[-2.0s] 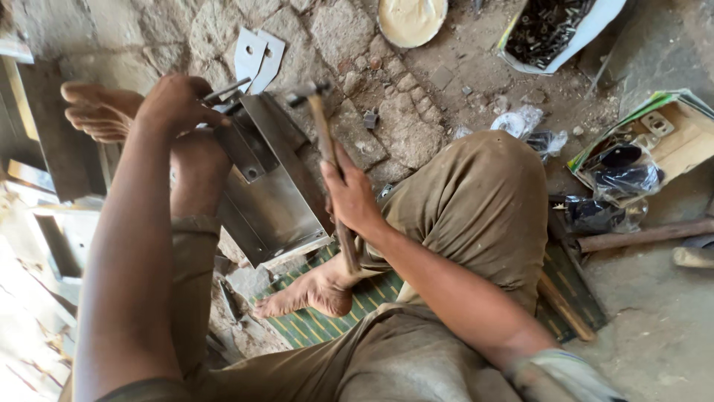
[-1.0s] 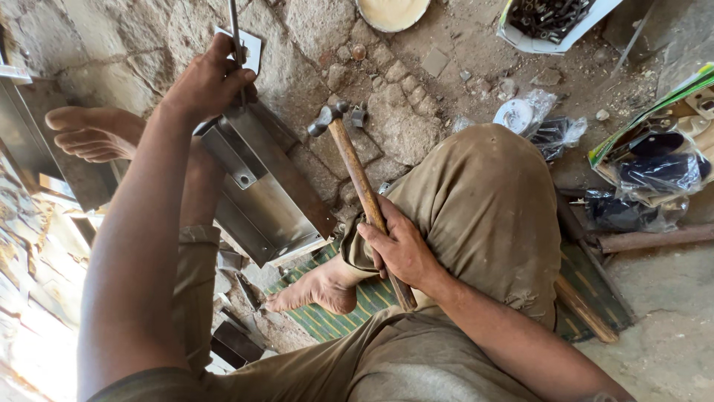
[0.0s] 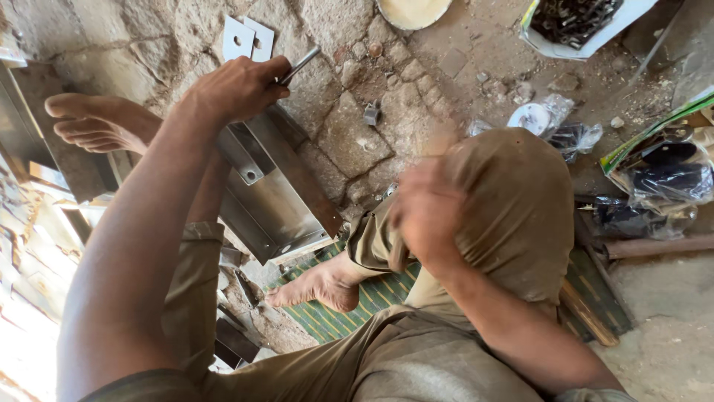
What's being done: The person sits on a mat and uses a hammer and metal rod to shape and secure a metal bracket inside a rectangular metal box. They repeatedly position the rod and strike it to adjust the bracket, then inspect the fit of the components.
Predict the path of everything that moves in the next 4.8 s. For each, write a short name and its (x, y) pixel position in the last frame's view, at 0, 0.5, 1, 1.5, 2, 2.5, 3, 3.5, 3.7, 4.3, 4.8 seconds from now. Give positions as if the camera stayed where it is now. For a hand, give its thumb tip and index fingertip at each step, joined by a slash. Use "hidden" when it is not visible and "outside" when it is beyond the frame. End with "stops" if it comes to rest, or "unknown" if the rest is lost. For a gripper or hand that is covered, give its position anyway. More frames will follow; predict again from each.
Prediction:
ball-peen hammer with wooden handle: (430, 168) (435, 119) (370, 111) (378, 111) (389, 99) (366, 116) (376, 99) (401, 129) (371, 67) stops
thin steel punch rod: (293, 70) (289, 71) (287, 69) (287, 68) (253, 107) (218, 149) (180, 192) (233, 148) (216, 214) (200, 282) (200, 272)
rectangular sheet-metal box with rusty side: (271, 188) (271, 188) (271, 188) (271, 188) (271, 188) (271, 188) (271, 188) (271, 188) (265, 183) (266, 179) (204, 206)
rectangular steel block with a hole: (243, 154) (243, 154) (243, 154) (243, 154) (243, 154) (243, 154) (243, 154) (221, 149) (209, 215) (191, 279) (186, 292)
left hand: (284, 92)/(276, 86) (283, 92)/(275, 81) (279, 93)/(272, 81) (282, 86)/(275, 74) (296, 58)/(287, 59) (53, 266)/(42, 260) (208, 192)/(190, 198) (243, 162)/(222, 165) (221, 236)/(219, 225) (205, 285)/(189, 291) (201, 283)/(191, 279)
right hand: (414, 152)/(427, 100) (412, 129)/(395, 129) (389, 146)/(394, 96) (386, 152)/(398, 104) (396, 147)/(407, 98) (357, 218)/(359, 165) (363, 205)/(360, 174) (298, 176)/(282, 149) (225, 148)/(213, 150) (333, 189)/(331, 158) (247, 241)/(203, 204)

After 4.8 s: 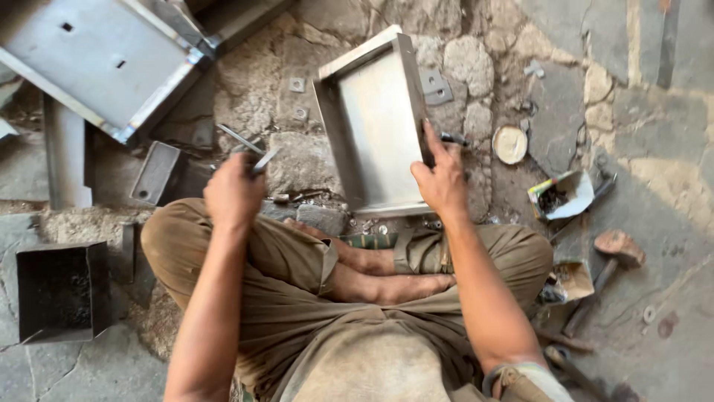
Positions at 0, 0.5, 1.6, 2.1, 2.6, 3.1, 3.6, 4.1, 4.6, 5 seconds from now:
thin steel punch rod: (261, 163) (337, 85) (154, 287) (177, 328) (194, 358) (206, 381) (193, 360) stops
rectangular sheet-metal box with rusty side: (375, 125) (431, 168) (348, 86) (338, 88) (329, 91) (329, 91) (329, 91) (329, 91) (322, 89) (321, 91)
left hand: (262, 173)/(250, 162) (322, 85)/(323, 77) (196, 270)/(183, 268) (271, 394)/(267, 391) (270, 392)/(264, 388) (195, 354)/(179, 342) (94, 287)/(76, 300) (143, 228)/(139, 223) (360, 157)/(359, 146) (359, 157)/(358, 146)
right hand: (422, 171)/(434, 126) (467, 218)/(489, 179) (346, 156)/(368, 107) unknown

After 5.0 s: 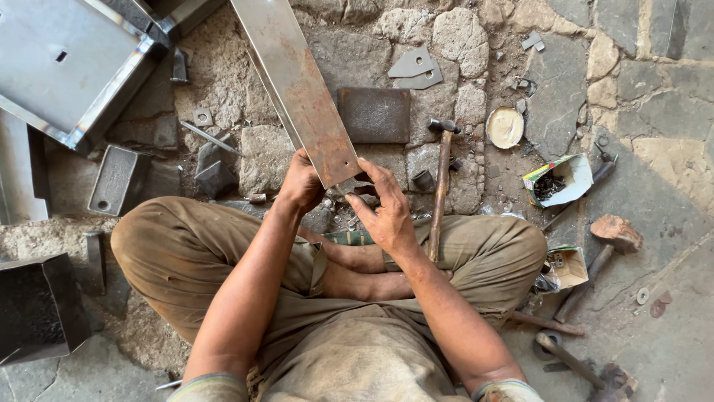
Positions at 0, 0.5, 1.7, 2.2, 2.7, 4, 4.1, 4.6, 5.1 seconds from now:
left hand: (339, 165)/(338, 152) (339, 165)/(340, 153) (310, 153)/(314, 147) (290, 161)/(293, 152) (337, 167)/(333, 148) (334, 168)/(331, 151) stops
right hand: (348, 199)/(361, 159) (345, 199)/(363, 157) (350, 200)/(377, 154) (347, 204)/(375, 161) (337, 202)/(362, 157) (336, 204)/(359, 159) stops

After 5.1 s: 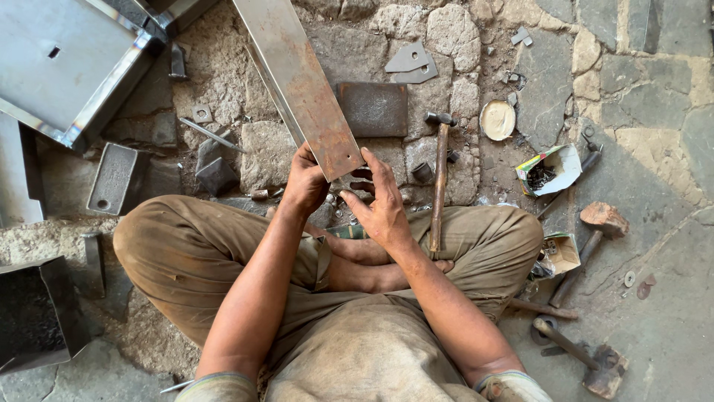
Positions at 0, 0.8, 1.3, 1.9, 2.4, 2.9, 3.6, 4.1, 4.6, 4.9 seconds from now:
rectangular sheet-metal box with rusty side: (297, 86) (294, 88) (295, 88) (300, 87) (302, 88) (302, 88) (303, 87) (294, 84) (303, 90) (319, 99)
rectangular steel block with a hole: (115, 179) (115, 179) (115, 179) (115, 179) (115, 179) (115, 179) (115, 179) (115, 179) (121, 164) (125, 141)
left hand: (339, 161)/(334, 145) (337, 160)/(333, 144) (336, 160)/(332, 144) (339, 158)/(336, 141) (342, 160)/(340, 142) (343, 159)/(341, 142) (335, 162)/(337, 139) (331, 171)/(327, 147) (154, 181)/(104, 166) (159, 161)/(131, 147)
right hand: (343, 195)/(365, 150) (341, 196)/(363, 151) (343, 195)/(365, 152) (335, 183)/(367, 142) (338, 184)/(368, 141) (338, 183)/(368, 141) (341, 183)/(369, 142) (351, 161)/(354, 155) (360, 160)/(366, 154) (390, 169)/(394, 162)

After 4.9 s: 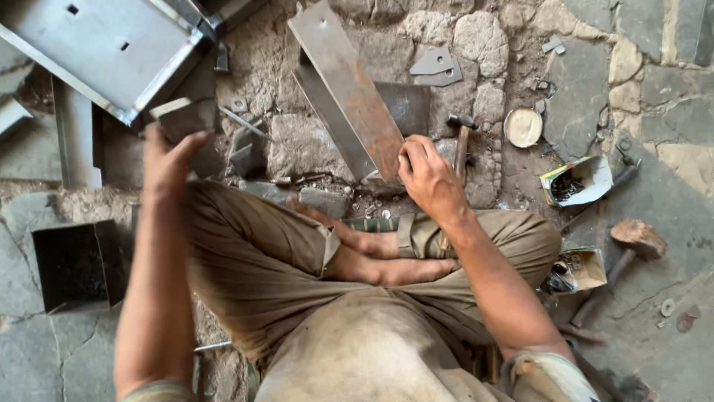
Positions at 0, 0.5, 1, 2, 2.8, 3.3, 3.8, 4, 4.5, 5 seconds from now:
ball-peen hammer with wooden handle: (459, 173) (459, 173) (459, 173) (457, 179) (466, 228) (445, 217) (522, 239) (450, 218) (625, 310) (462, 210)
rectangular sheet-metal box with rusty side: (344, 95) (343, 97) (338, 114) (342, 119) (347, 112) (351, 115) (353, 114) (351, 117) (352, 116) (346, 116)
left hand: (204, 142)/(183, 130) (329, 134)/(362, 123) (382, 149)/(380, 141) (381, 139)/(373, 136) (384, 143)/(375, 139) (384, 144)/(375, 143) (385, 143)/(372, 143) (386, 143)/(376, 143) (386, 144)/(382, 142) (389, 143)/(381, 139)
right hand: (403, 161)/(407, 155) (400, 166)/(403, 156) (401, 178)/(403, 166) (446, 176)/(446, 172) (468, 263)/(486, 234) (459, 254)/(467, 226) (491, 279)/(505, 254) (460, 270)/(469, 237) (527, 300)/(524, 273) (488, 272)/(493, 239)

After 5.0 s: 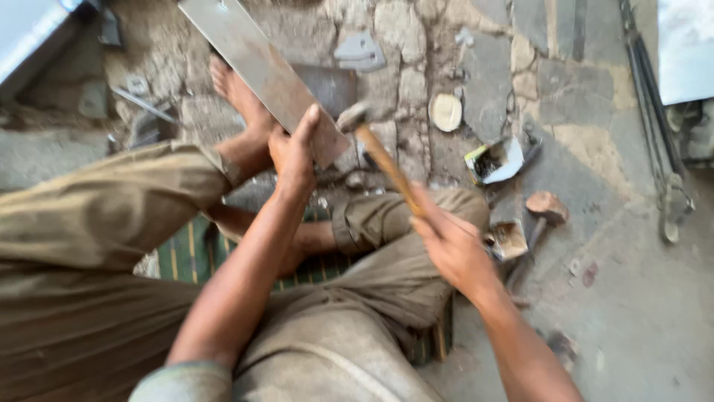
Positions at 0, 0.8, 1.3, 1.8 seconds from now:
ball-peen hammer with wooden handle: (393, 173) (546, 222) (402, 179) (413, 190)

